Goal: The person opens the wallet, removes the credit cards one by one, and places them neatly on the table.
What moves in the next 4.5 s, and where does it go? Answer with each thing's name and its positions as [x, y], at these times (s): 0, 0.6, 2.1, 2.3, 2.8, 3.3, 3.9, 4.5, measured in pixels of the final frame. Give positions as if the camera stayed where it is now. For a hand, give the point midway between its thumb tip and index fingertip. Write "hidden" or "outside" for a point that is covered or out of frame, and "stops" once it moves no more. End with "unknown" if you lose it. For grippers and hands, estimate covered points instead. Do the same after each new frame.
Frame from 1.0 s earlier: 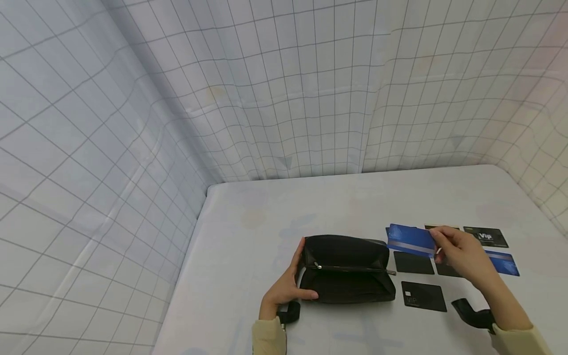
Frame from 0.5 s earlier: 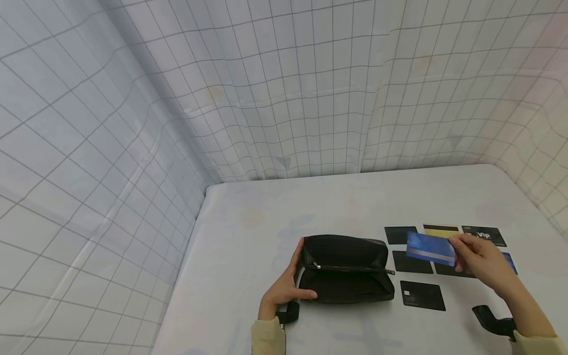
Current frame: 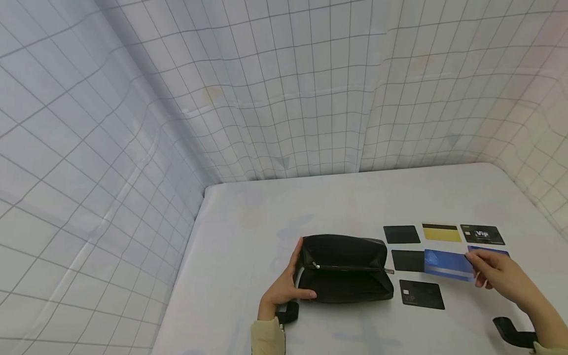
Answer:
blue credit card: [449, 265] [463, 280] [468, 292] stops
right hand: [456, 263] [469, 274] [470, 284] [469, 284] [470, 285] [473, 286] [474, 285] [415, 240]

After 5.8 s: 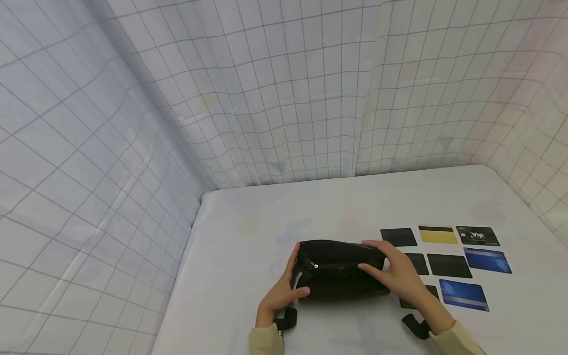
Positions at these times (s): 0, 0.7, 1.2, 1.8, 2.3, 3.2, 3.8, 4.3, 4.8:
left hand: [295, 264] [293, 264] [295, 264] [294, 261] [295, 260] [292, 257] stops

